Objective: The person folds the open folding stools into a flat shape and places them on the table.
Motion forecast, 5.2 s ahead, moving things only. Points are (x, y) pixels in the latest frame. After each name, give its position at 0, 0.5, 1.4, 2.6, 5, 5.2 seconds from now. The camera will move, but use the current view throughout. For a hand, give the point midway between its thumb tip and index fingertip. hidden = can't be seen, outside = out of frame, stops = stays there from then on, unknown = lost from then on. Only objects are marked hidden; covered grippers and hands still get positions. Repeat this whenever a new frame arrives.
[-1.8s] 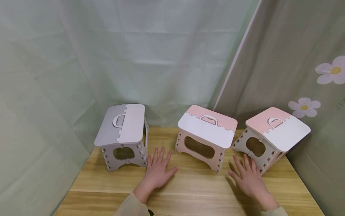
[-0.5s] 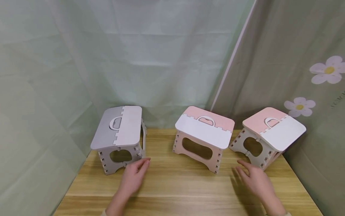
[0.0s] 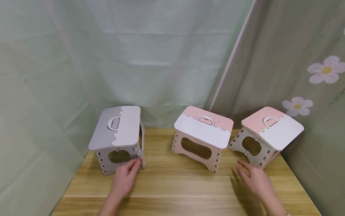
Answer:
gray and white folding stool: (118, 137) (118, 137) (118, 137) (127, 139) hidden (127, 144)
left hand: (134, 161) (120, 160) (76, 157) (95, 155) unknown

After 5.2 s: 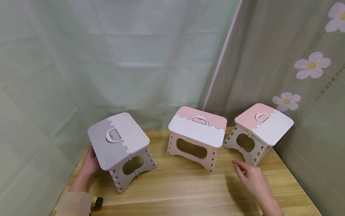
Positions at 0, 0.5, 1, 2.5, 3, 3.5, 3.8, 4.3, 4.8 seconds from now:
gray and white folding stool: (121, 149) (121, 151) (122, 153) (127, 157) (129, 157) (127, 157) (128, 155) stops
left hand: (93, 148) (92, 153) (91, 156) (101, 173) (104, 178) (103, 176) (105, 177) (107, 175) (107, 174)
right hand: (227, 164) (209, 170) (195, 172) (159, 168) (153, 174) stops

